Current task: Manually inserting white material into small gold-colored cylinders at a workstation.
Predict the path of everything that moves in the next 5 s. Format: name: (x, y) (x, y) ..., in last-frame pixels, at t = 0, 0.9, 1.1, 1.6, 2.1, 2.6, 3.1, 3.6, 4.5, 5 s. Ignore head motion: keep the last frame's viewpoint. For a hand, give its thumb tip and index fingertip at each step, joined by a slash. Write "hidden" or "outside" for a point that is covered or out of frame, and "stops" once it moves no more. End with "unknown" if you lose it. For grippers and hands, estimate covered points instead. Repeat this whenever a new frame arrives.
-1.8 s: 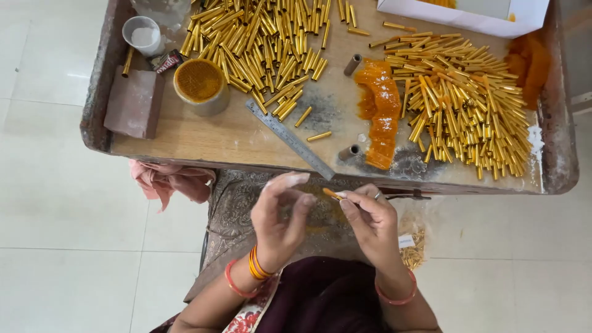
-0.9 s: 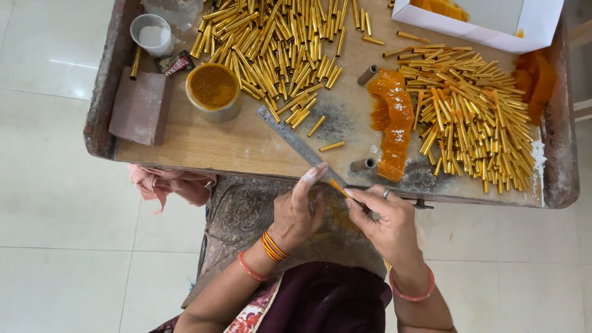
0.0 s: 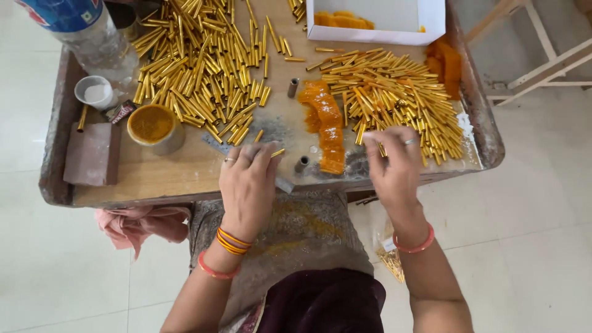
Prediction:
small gold tube: (276, 154) (338, 200) (338, 205) (285, 176) (302, 209) (310, 211) (307, 218) (302, 218) (313, 184) (284, 239)
small orange film piece: hidden hidden hidden (337, 169) (313, 227) (327, 221) (331, 215) (317, 217) (290, 233) (274, 242)
left hand: (274, 160)/(274, 147) (335, 206)/(333, 173) (334, 212)/(333, 178) (295, 203)/(291, 182) (307, 221)/(308, 220) (310, 219)/(318, 217) (301, 220)/(301, 214) (301, 220)/(299, 214) (299, 223)/(296, 211) (318, 218)/(334, 218)
right hand: (364, 143)/(371, 132) (341, 152)/(342, 144) (342, 151)/(344, 143) (340, 176)/(343, 167) (321, 240)/(318, 213) (327, 221)/(327, 215) (333, 214)/(332, 210) (314, 218)/(315, 209) (312, 185)/(317, 177) (302, 235)/(306, 228)

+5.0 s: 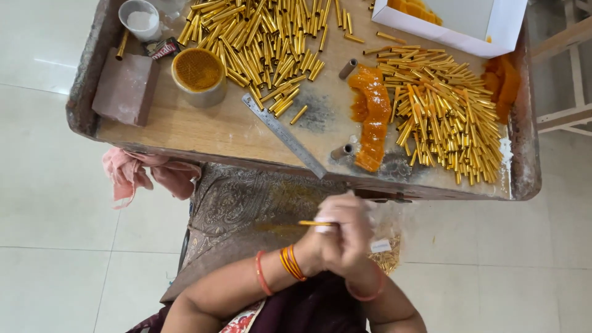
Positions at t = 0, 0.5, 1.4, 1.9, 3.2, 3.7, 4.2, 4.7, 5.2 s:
small gold tube: (320, 223) (371, 212) (345, 209) (343, 214) (343, 209) (371, 177) (375, 172) (353, 153) hidden
small gold tube: (299, 115) (299, 115) (299, 115) (299, 115) (299, 115) (299, 115) (299, 115) (299, 115) (312, 132)
small orange film piece: (303, 223) (320, 214) (346, 201) (345, 207) hidden hidden (359, 177) hidden hidden
left hand: (344, 207)/(358, 210) (356, 223)/(352, 204) (342, 215)/(348, 210) (344, 221)/(347, 214) (333, 207)/(335, 203) (337, 209)/(335, 179) (345, 218)/(345, 212) (310, 142)/(311, 132) (313, 137)/(315, 116)
right hand: (335, 222)/(339, 216) (382, 212)/(381, 208) (358, 212)/(359, 208) (351, 206)/(353, 205) (356, 216)/(357, 209) (365, 179)/(374, 171) (381, 174)/(385, 167) (350, 158)/(363, 145) (341, 158)/(355, 141)

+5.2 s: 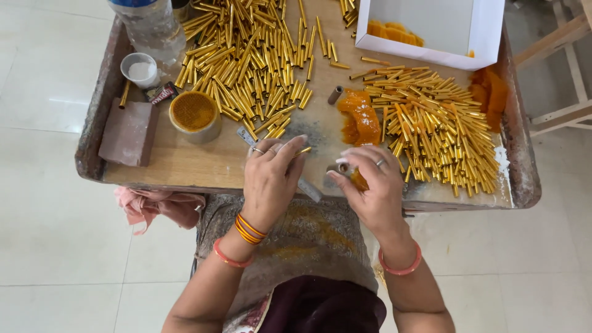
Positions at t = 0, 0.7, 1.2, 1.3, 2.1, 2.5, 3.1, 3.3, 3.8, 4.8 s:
small gold tube: hidden hidden (351, 177) (364, 213) (372, 232) (337, 233) (335, 232) (331, 217) (328, 200) (324, 202)
small orange film piece: hidden hidden hidden (342, 214) (331, 219) (327, 221) (323, 213) (322, 210) (318, 193) (314, 194)
left hand: (302, 156)/(302, 137) (327, 222)/(338, 227) (339, 219)/(359, 232) (342, 206)/(360, 218) (352, 239)/(349, 228) (332, 233)/(335, 229) (323, 220)/(324, 220) (294, 201)/(296, 193) (304, 202)/(289, 180) (303, 201)/(288, 182)
right hand: (331, 174)/(343, 157) (326, 176)/(340, 163) (344, 182)/(352, 169) (361, 204)/(361, 195) (387, 236)/(388, 227) (346, 242)/(354, 235) (336, 240)/(336, 226) (333, 227)/(333, 214) (331, 208)/(332, 194) (328, 211)/(327, 196)

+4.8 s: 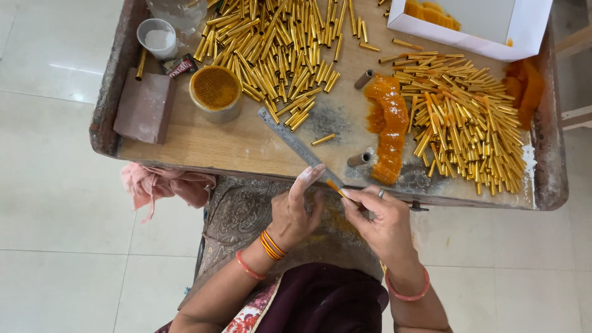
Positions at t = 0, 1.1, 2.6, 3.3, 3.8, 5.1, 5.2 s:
small gold tube: (341, 193) (346, 210) (345, 197) (406, 182) hidden hidden hidden
small gold tube: (323, 140) (323, 140) (323, 140) (323, 140) (363, 167) (345, 177) (358, 176)
small orange film piece: (332, 185) (334, 202) (334, 187) hidden hidden hidden hidden
left hand: (319, 191)/(307, 171) (324, 208)/(321, 187) (320, 196)/(311, 173) (323, 176)/(314, 153) (353, 175)/(364, 163) (352, 205)/(356, 187) (358, 209)/(362, 184)
right hand: (345, 203)/(345, 188) (347, 219)/(349, 204) (347, 205)/(348, 190) (398, 181)/(403, 170) (407, 156)/(409, 148) (401, 175)/(406, 168) (391, 198)/(393, 191)

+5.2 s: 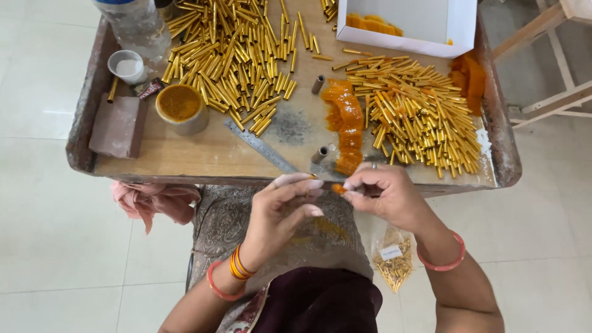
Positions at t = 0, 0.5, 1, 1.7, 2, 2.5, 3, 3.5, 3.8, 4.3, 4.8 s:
small gold tube: (313, 177) (320, 213) (321, 213) (318, 212) (318, 210) (336, 181) (322, 230) (353, 220) (330, 219) stops
small orange film piece: (339, 189) (329, 223) (349, 210) (328, 211) (322, 216) (313, 223) (304, 231) (314, 216) (319, 208) (326, 211) (328, 214)
left hand: (315, 207)/(315, 183) (318, 211)/(324, 213) (314, 215)/(312, 203) (314, 214)/(313, 208) (313, 212)/(311, 206) (315, 221)/(320, 220) (330, 217)/(338, 212) (335, 227)/(334, 223) (329, 222)/(334, 213) (325, 225)/(330, 219) (328, 229)/(332, 216)
right hand: (347, 194)/(349, 188) (319, 239)/(326, 210) (345, 210)/(345, 206) (328, 218)/(332, 204) (322, 217)/(325, 203) (332, 179)/(337, 174) (320, 229)/(324, 224) (360, 221)/(361, 214) (342, 228)/(351, 222) (334, 216)/(333, 212) (336, 211)/(335, 209)

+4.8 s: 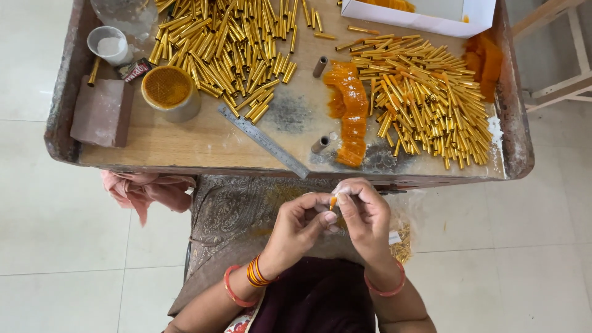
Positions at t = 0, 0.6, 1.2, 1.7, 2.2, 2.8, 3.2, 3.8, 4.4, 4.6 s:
small gold tube: (332, 207) (325, 218) (334, 198) (355, 163) (361, 164) (359, 157) (335, 141) hidden hidden hidden
small gold tube: (260, 114) (260, 114) (260, 114) (260, 114) (260, 114) (260, 114) (260, 114) (282, 118) (303, 141) (298, 130)
small orange film piece: (333, 200) (325, 200) hidden hidden hidden (345, 162) hidden hidden hidden hidden
left hand: (333, 215)/(337, 202) (327, 214)/(333, 209) (322, 199)/(325, 192) (343, 207)/(333, 166) (324, 197)/(322, 154) (338, 220)/(332, 216) (296, 178)/(296, 165) (280, 120)/(274, 118) (300, 145)/(297, 138) (314, 192)/(313, 191)
right hand: (342, 197)/(341, 194) (358, 169)/(360, 168) (352, 191)/(354, 185) (358, 164)/(365, 159) (352, 162)/(361, 155) (366, 158)/(369, 148) (337, 142)/(349, 126) (325, 155)/(338, 138) (322, 159)/(335, 144) (321, 158)/(336, 143)

